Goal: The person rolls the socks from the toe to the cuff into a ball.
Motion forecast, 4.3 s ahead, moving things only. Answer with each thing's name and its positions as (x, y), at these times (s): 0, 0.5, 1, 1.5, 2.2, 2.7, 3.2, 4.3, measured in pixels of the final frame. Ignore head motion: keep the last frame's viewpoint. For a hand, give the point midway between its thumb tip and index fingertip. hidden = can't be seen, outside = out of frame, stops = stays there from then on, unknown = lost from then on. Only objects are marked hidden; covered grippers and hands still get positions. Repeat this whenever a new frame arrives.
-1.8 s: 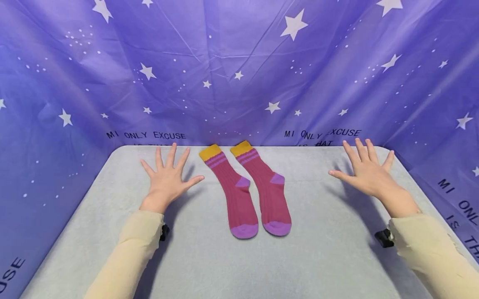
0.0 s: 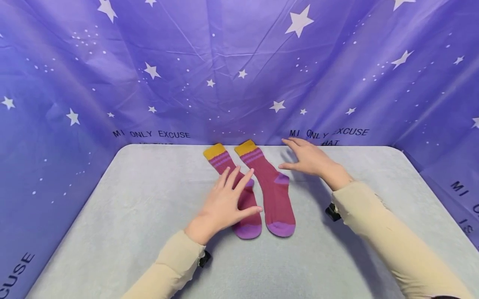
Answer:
magenta sock with yellow cuff: (271, 186) (271, 186) (271, 186) (271, 185) (269, 184) (263, 185) (245, 185) (232, 193)
left hand: (260, 190) (274, 199) (271, 205) (269, 214) (274, 217) (267, 216) (246, 216) (234, 214)
right hand: (285, 153) (274, 155) (270, 151) (268, 154) (263, 158) (259, 152) (241, 144) (230, 175)

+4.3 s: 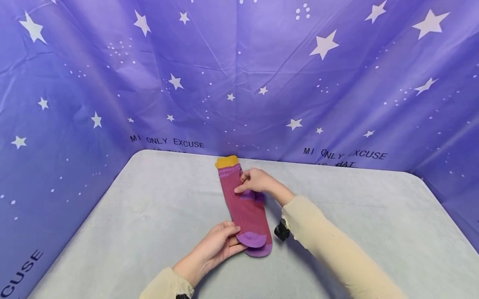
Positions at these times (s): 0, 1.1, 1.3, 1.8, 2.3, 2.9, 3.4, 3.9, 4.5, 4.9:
left hand: (245, 228) (241, 230) (242, 230) (247, 239) (256, 246) (252, 248) (252, 238) (248, 229) (249, 235) (248, 234)
right hand: (242, 188) (263, 190) (264, 187) (272, 191) (272, 225) (271, 251) (270, 242) (268, 231) stops

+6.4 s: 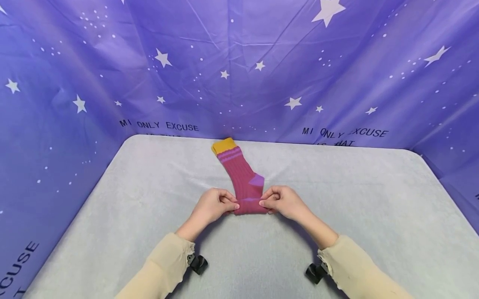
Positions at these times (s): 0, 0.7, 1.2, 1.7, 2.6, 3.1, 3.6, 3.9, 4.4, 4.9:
magenta sock with yellow cuff: (250, 205) (249, 205) (249, 200) (247, 196) (246, 196) (246, 195) (246, 193) (245, 192) (243, 192) (241, 194)
left hand: (240, 207) (242, 212) (241, 205) (240, 199) (237, 195) (239, 197) (239, 192) (239, 196) (237, 195) (235, 196)
right hand: (264, 204) (265, 206) (264, 204) (263, 200) (264, 195) (264, 194) (260, 196) (259, 193) stops

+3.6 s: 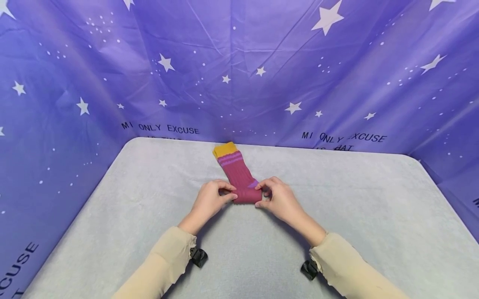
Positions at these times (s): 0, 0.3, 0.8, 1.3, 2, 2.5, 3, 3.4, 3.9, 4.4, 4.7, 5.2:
magenta sock with yellow cuff: (242, 183) (241, 182) (240, 185) (238, 186) (239, 187) (238, 185) (234, 190) (234, 190) (235, 188) (234, 183) (233, 180) (234, 179)
magenta sock with yellow cuff: (246, 195) (245, 195) (243, 195) (241, 196) (241, 196) (240, 194) (236, 196) (235, 196) (235, 194) (234, 189) (234, 186) (235, 184)
left hand: (239, 194) (239, 198) (237, 197) (235, 198) (236, 199) (234, 195) (227, 196) (227, 194) (229, 194) (229, 190) (228, 185) (229, 185)
right hand: (260, 198) (259, 196) (260, 194) (256, 195) (255, 193) (254, 197) (251, 195) (251, 194) (251, 191) (246, 191) (246, 188) (247, 185)

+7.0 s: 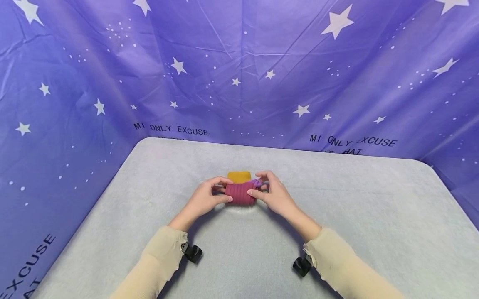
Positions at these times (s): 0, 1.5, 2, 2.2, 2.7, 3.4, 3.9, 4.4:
magenta sock with yellow cuff: (241, 191) (241, 201) (241, 195) (241, 193) (243, 186) (246, 183) (251, 185) (256, 190)
magenta sock with yellow cuff: (241, 194) (241, 203) (241, 195) (241, 193) (243, 186) (244, 184) (250, 187) (255, 193)
left hand: (236, 192) (234, 203) (236, 193) (236, 189) (240, 188) (247, 182) (252, 183) (257, 189)
right hand: (255, 185) (252, 203) (251, 194) (250, 191) (251, 183) (268, 173) (273, 184) (277, 186)

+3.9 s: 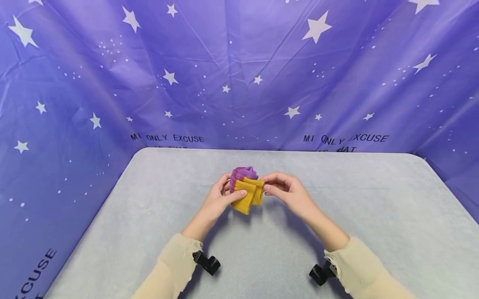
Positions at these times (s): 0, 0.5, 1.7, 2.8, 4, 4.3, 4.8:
magenta sock with yellow cuff: (245, 187) (250, 192) (255, 205) (249, 197) stops
magenta sock with yellow cuff: (244, 189) (249, 194) (254, 207) (248, 198) stops
left hand: (247, 186) (251, 191) (258, 206) (255, 198) (248, 189) (249, 186) (249, 184)
right hand: (267, 185) (270, 187) (272, 189) (267, 194) (257, 193) (261, 192) (274, 199)

